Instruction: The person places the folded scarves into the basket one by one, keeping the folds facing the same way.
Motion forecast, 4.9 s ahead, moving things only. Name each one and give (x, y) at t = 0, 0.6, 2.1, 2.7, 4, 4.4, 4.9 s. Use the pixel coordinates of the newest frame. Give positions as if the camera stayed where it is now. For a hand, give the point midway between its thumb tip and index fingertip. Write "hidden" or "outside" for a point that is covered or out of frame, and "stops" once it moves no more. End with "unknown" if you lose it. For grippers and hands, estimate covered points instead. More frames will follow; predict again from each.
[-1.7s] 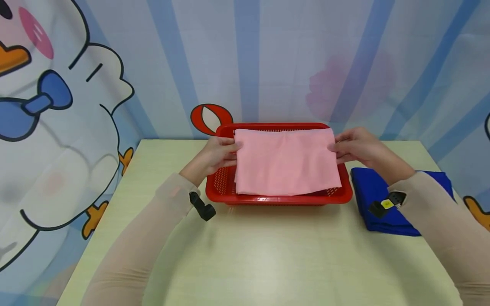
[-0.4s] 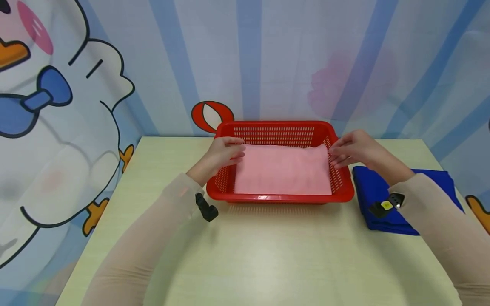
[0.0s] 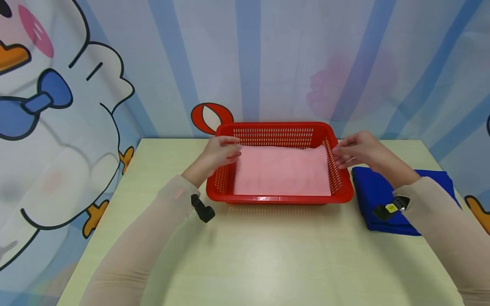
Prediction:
left hand: (240, 144) (233, 141) (215, 141) (215, 147) (215, 150) stops
right hand: (325, 151) (333, 152) (359, 186) (365, 215) (392, 222) (393, 216) (395, 217)

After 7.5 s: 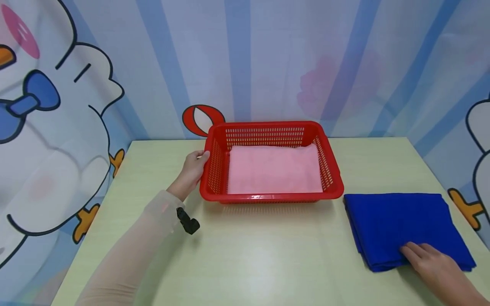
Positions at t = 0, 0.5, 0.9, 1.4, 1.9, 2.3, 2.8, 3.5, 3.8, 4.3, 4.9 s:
folded blue scarf: (406, 230) (405, 239) (404, 246) (403, 250) (395, 256) (389, 258) (380, 260) (364, 262) (357, 261) (341, 260) (324, 260)
right hand: (386, 264) (386, 277) (385, 285) (382, 290) (373, 293) (365, 292) (358, 293) (342, 295) (334, 295) (320, 294) (305, 293)

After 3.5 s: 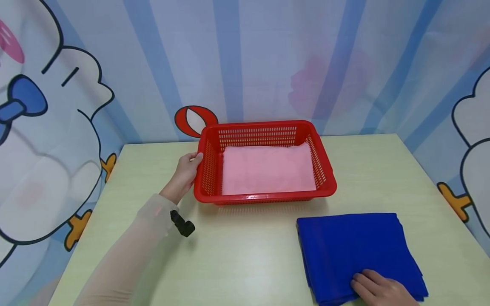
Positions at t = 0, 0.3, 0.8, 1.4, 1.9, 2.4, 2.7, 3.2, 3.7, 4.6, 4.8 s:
folded blue scarf: (358, 258) (351, 257) (335, 257) (318, 257) (306, 257) (296, 257) (292, 258) (286, 260) stops
left hand: (204, 153) (204, 153) (204, 153) (204, 153) (205, 153) (205, 153) (204, 153) (205, 152) (204, 153) (192, 166) (190, 170)
right hand: (337, 291) (329, 291) (315, 291) (301, 291) (290, 291) (279, 292) (276, 292) (270, 292) (267, 293) (274, 280) (280, 272)

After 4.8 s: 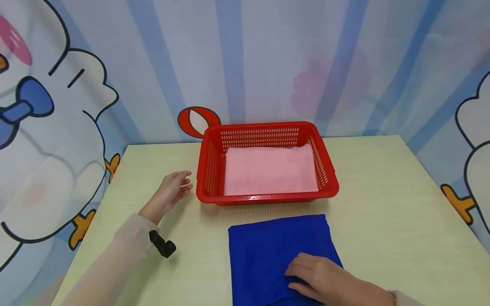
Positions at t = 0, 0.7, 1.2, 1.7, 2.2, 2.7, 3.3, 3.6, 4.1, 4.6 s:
left hand: (193, 171) (193, 186) (205, 201) (224, 219) (232, 231) (234, 235) (236, 238) stops
right hand: (282, 272) (312, 232) (319, 222) (318, 222) (318, 227) (319, 233) stops

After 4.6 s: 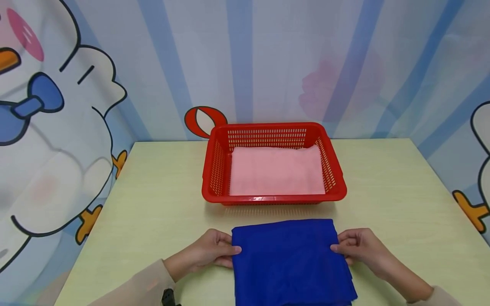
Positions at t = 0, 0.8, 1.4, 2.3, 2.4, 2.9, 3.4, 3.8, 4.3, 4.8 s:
folded blue scarf: (291, 263) (290, 263) (291, 261) (292, 255) (292, 253) (292, 240) (291, 226) (289, 215) (289, 199) (288, 182)
left hand: (242, 241) (240, 241) (238, 238) (236, 227) (235, 225) (233, 214) (233, 201) (232, 192) (233, 175) (234, 161)
right hand: (324, 239) (325, 240) (328, 238) (333, 227) (333, 225) (337, 214) (336, 201) (334, 192) (331, 179) (328, 163)

